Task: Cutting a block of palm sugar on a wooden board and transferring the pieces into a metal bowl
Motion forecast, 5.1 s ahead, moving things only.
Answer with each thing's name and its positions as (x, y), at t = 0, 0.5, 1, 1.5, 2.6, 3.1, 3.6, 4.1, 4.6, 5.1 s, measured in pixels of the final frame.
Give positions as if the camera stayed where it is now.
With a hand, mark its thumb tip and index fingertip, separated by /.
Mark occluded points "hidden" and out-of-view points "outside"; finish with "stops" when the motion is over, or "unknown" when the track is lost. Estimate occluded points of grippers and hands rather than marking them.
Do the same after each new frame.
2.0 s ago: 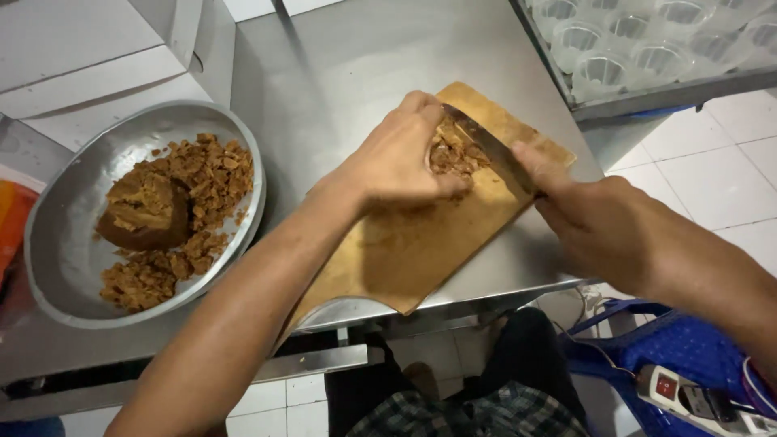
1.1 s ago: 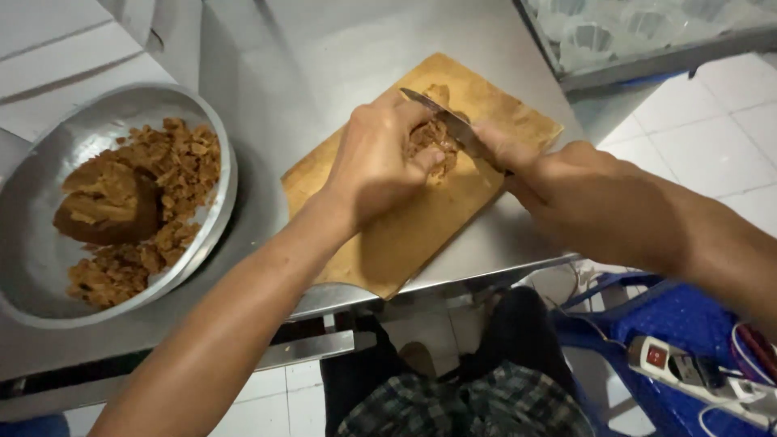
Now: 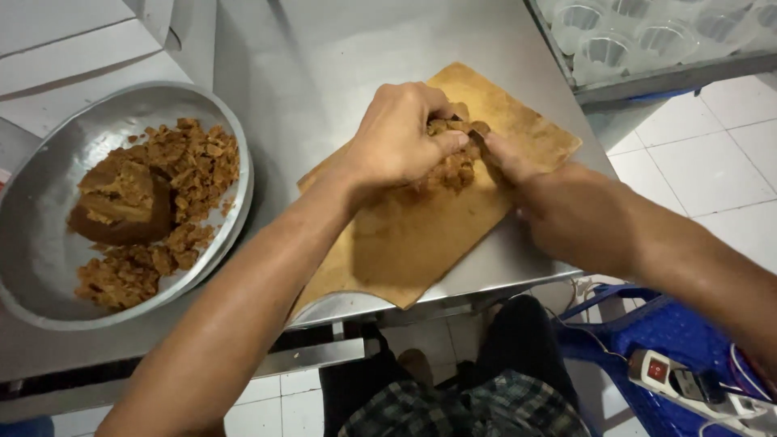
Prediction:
black-handled kitchen knife: (489, 155) (484, 155) (485, 166) (488, 153) (468, 171) (465, 169) (532, 125) (514, 161) (515, 147) (488, 154)
left hand: (461, 137)/(447, 139) (445, 184)/(445, 148) (438, 177)/(445, 152) (432, 187)/(428, 157) (419, 189)/(424, 166) (417, 196)/(430, 158) (446, 148)/(450, 125) (447, 130)/(456, 136) (445, 140)/(446, 149) (444, 163)/(439, 151)
right hand: (532, 211)/(489, 141) (539, 214)/(490, 129) (510, 197)/(478, 181) (501, 179)/(458, 148) (498, 214)/(466, 143) (506, 219)/(468, 144) (552, 157)/(526, 89) (531, 186)/(498, 136) (526, 164)/(492, 119) (510, 183)/(467, 140)

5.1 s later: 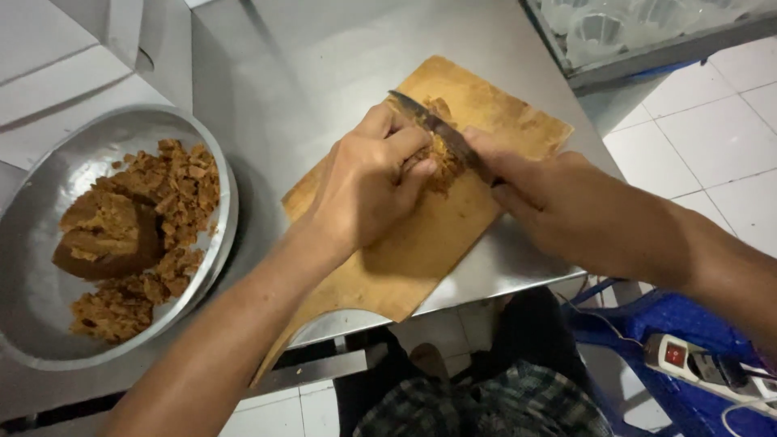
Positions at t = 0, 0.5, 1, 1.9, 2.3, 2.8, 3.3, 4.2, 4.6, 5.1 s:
black-handled kitchen knife: (469, 157) (470, 168) (465, 154) (449, 180) (431, 171) (442, 187) (423, 174) (479, 152) (462, 145) (445, 154)
pile of chopped palm sugar: (435, 155) (426, 156) (416, 148) (420, 144) (425, 142) (422, 139) (422, 137) (430, 148) (425, 148) (417, 147)
left hand: (427, 165)/(420, 154) (419, 177)/(413, 148) (399, 172)/(401, 142) (391, 177)/(400, 155) (396, 178)/(403, 162) (400, 172)/(405, 160) (397, 173)/(393, 171) (412, 135)/(432, 120) (404, 161)/(416, 130) (401, 168)/(407, 137)
right hand: (493, 186)/(446, 143) (490, 192)/(446, 160) (492, 181)/(447, 164) (474, 205)/(439, 150) (495, 221)/(421, 141) (465, 217)/(426, 165) (490, 247)/(423, 160) (493, 183)/(472, 117) (479, 173)/(441, 125) (469, 177)/(427, 125)

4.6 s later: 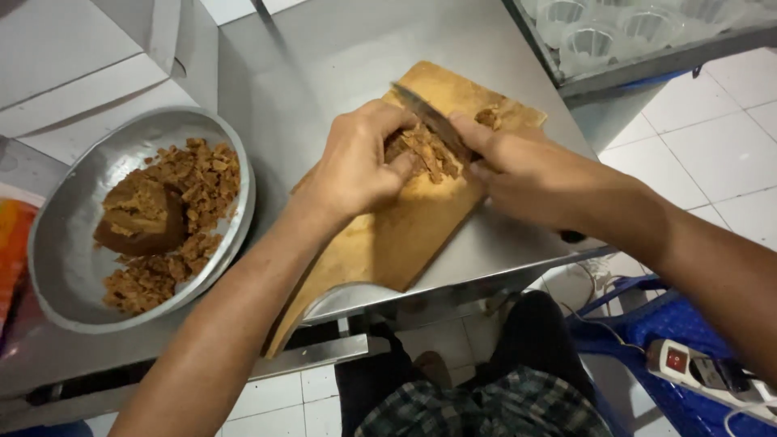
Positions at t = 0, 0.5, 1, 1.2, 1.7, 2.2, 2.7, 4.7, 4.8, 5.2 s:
black-handled kitchen knife: (456, 143) (442, 151) (445, 155) (442, 165) (449, 147) (471, 108) (460, 124) (148, 172) (145, 178) (169, 206)
left hand: (407, 160)/(418, 133) (404, 167)/(410, 139) (393, 159)/(405, 141) (392, 158)/(399, 150) (370, 123)/(386, 100) (364, 158)/(365, 141) (332, 340)/(313, 244) unknown
right hand: (471, 166)/(439, 126) (463, 171)/(427, 127) (465, 180)/(439, 125) (465, 193)/(440, 139) (469, 168)/(446, 110) (501, 146)/(488, 122) (522, 163)/(469, 113) (190, 186)/(128, 137) (190, 192)/(136, 148) (198, 213)/(155, 184)

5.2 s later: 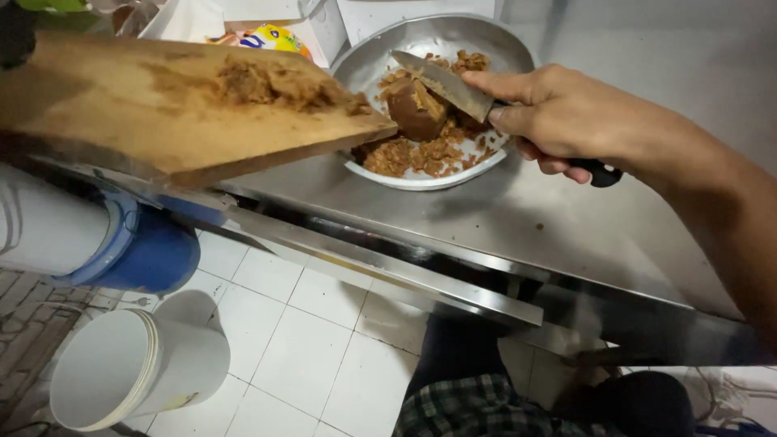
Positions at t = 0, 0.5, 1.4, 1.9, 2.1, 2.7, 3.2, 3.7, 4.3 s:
black-handled kitchen knife: (474, 102) (330, 72) (409, 100) (574, 24) outside outside outside outside (740, 177)
wooden cutting board: hidden hidden hidden hidden (395, 122) (728, 229) stops
right hand: (506, 119)/(464, 77) (365, 99)/(339, 37) (436, 125)/(419, 96) (584, 54)/(557, 4) (760, 22)/(766, 17) outside outside outside (761, 262)/outside

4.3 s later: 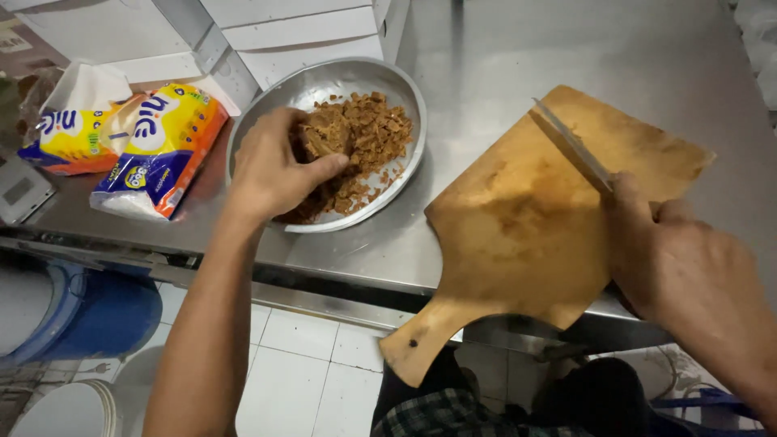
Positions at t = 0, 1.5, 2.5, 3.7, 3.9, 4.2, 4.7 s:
black-handled kitchen knife: (595, 172) (632, 173) (578, 178) (569, 202) (572, 202) (597, 186) (674, 158)
large palm sugar block: (318, 137) (559, 156) (543, 162) (539, 162) (434, 127) (331, 141) (337, 131)
left hand: (344, 160)/(310, 122) (546, 193)/(528, 148) (645, 49)/(622, 49) (559, 196)/(528, 137) (462, 160)/(418, 97) (336, 158)/(311, 113) (623, 194)/(601, 134)
right hand: (623, 244)/(628, 191) (656, 214)/(636, 170) (615, 238)/(615, 240) (581, 269)/(575, 239) (582, 231)/(603, 243) (617, 215)/(640, 238) (688, 195)/(684, 206)

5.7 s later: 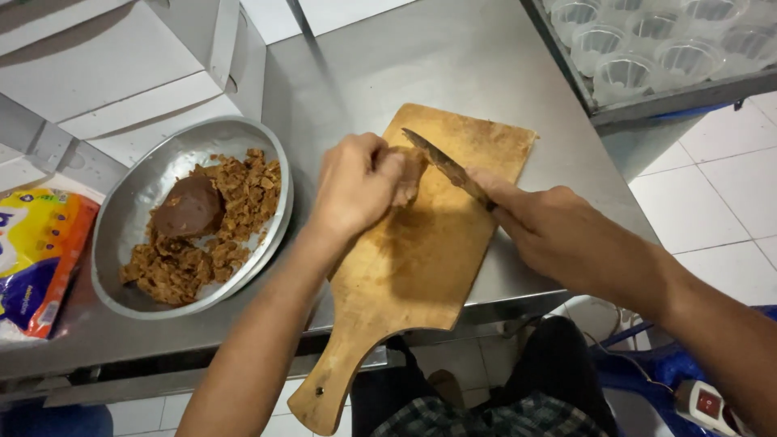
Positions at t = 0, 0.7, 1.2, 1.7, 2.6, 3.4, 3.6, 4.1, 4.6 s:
black-handled kitchen knife: (474, 189) (445, 197) (441, 188) (455, 189) (442, 194) (460, 192) (449, 195) (456, 189) (439, 193)
thick palm sugar slice: (404, 176) (408, 198) (407, 201) (408, 206) stops
left hand: (396, 158)/(394, 164) (424, 208)/(417, 163) (421, 208)/(414, 184) (415, 216)/(421, 190) (421, 217)/(405, 219) (416, 226)/(418, 208) (419, 221)/(425, 205) (418, 219)/(424, 203) (423, 210)/(418, 202)
right hand: (499, 209)/(469, 177) (511, 260)/(463, 190) (485, 276)/(460, 182) (511, 237)/(463, 174) (492, 274)/(457, 190) (477, 215)/(454, 174) (506, 255)/(458, 181) (484, 228)/(458, 176) (471, 287)/(448, 187)

